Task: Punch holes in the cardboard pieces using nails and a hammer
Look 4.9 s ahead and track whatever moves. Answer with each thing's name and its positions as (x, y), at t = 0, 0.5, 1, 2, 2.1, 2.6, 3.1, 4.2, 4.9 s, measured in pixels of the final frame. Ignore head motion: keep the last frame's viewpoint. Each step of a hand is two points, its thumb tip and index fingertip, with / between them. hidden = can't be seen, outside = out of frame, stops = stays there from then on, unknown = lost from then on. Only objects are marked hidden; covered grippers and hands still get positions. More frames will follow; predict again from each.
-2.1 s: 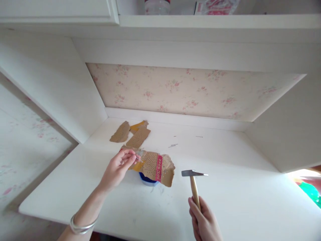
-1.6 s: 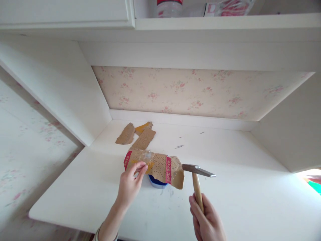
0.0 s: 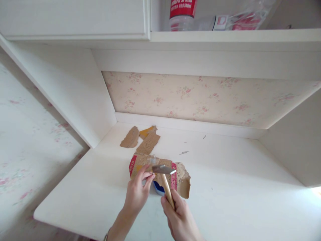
wooden-handled hammer: (167, 187) (166, 188) (165, 188) (175, 184) (176, 184) (176, 184) (175, 185) (168, 187) (168, 190)
left hand: (151, 175)/(149, 166) (151, 175)/(150, 167) (150, 175)/(148, 167) (151, 177)/(152, 174) (151, 177)/(152, 174) (152, 178)/(153, 176) (153, 178)/(153, 176) (153, 177)/(153, 176) (154, 178)/(156, 178)
right hand: (162, 195)/(168, 207) (161, 197)/(168, 208) (161, 197)/(169, 209) (171, 188)/(170, 194) (172, 187)/(171, 192) (172, 188)/(173, 196) (172, 190)/(174, 199) (165, 196)/(171, 207) (164, 199)/(172, 210)

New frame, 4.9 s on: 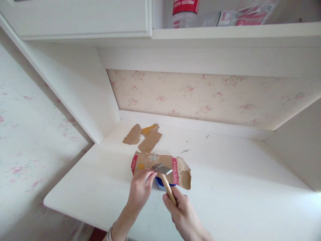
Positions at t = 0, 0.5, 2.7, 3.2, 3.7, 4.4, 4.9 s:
wooden-handled hammer: (167, 186) (168, 187) hidden hidden (226, 213) (215, 207) (207, 203)
large cardboard piece with red stripes: (160, 166) (160, 166) (167, 170) stops
small steel nail: (184, 152) (184, 152) (184, 152) (187, 153) (176, 155) (165, 193) (173, 176)
left hand: (154, 174)/(156, 174) (154, 174)/(155, 172) (183, 156)/(183, 153) (188, 156)/(187, 153) (174, 159)/(179, 162) (167, 196)/(165, 186) (175, 179)/(173, 167)

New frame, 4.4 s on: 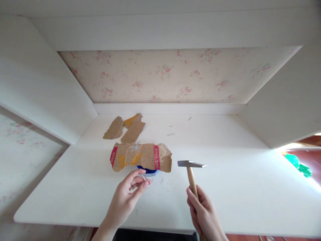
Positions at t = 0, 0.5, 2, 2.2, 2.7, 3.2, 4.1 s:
wooden-handled hammer: (192, 181) (184, 179) (174, 179) (174, 179) (174, 178) (175, 178) (171, 180)
small steel nail: (145, 180) (154, 162) (158, 165) (157, 164) (157, 165) (157, 165) (156, 167)
left hand: (146, 182)/(145, 173) (154, 165)/(152, 154) (157, 167)/(160, 167) (157, 167)/(160, 168) (157, 169)/(160, 166) stops
right hand: (189, 187)/(191, 199) (180, 186)/(184, 199) (169, 186)/(176, 198) (170, 186)/(176, 197) (170, 188)/(175, 198) (171, 187)/(176, 197) (168, 190)/(173, 201)

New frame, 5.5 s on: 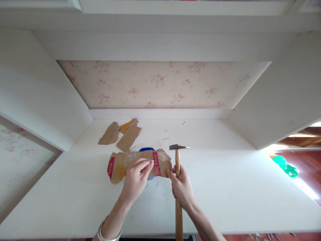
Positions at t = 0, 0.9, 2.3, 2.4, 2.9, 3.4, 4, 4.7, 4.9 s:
small steel nail: (152, 162) (140, 160) (129, 168) (129, 168) (133, 171) (139, 173) (149, 166) (157, 161) (158, 161)
left hand: (152, 164)/(155, 166) (138, 163)/(139, 160) (128, 173)/(129, 170) (128, 173)/(129, 170) (131, 174)/(134, 173) (136, 179)/(139, 174) (146, 170)/(148, 166) (157, 163)/(157, 161) (157, 163)/(158, 161)

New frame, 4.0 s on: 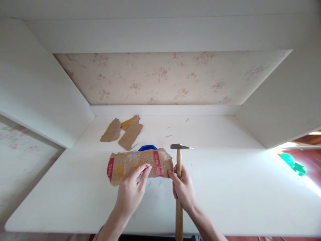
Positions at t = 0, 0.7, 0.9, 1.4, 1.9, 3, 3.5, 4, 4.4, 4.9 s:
wooden-handled hammer: (179, 168) (179, 167) (180, 167) (180, 172) (174, 176) (177, 178) (177, 179) (176, 178) (176, 179) (184, 176)
small steel nail: (150, 166) (159, 160) (160, 160) (161, 161) (160, 163) stops
left hand: (148, 170)/(150, 166) (159, 163)/(160, 160) (159, 163)/(160, 161) (160, 164)/(163, 162) (159, 164)/(162, 164) (159, 164)/(163, 164) (160, 165)/(163, 164) (162, 168)/(163, 164) (163, 168)/(160, 157) (163, 169)/(159, 156)
right hand: (171, 169)/(176, 173) (171, 169)/(177, 174) (171, 169)/(176, 174) (177, 178)/(180, 190) (171, 183)/(177, 196) (172, 183)/(179, 196) (172, 184)/(179, 197) (173, 184)/(179, 197) (172, 185)/(179, 198) (177, 182)/(184, 195)

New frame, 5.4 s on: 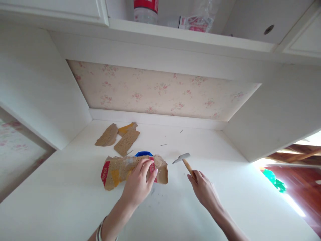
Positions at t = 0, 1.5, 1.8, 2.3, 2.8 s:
wooden-handled hammer: (190, 170) (188, 168) (189, 168) (183, 173) (176, 168)
small steel nail: (130, 152) hidden (135, 141) (141, 157) (147, 163)
left hand: (155, 170)/(154, 162) (133, 155)/(132, 153) (135, 143)/(133, 146) (140, 155)/(146, 156) (148, 165)/(147, 170)
right hand: (190, 175)/(192, 180) (187, 169)/(187, 173) (188, 169)/(187, 173) (178, 171)/(180, 181) (166, 170)/(171, 173)

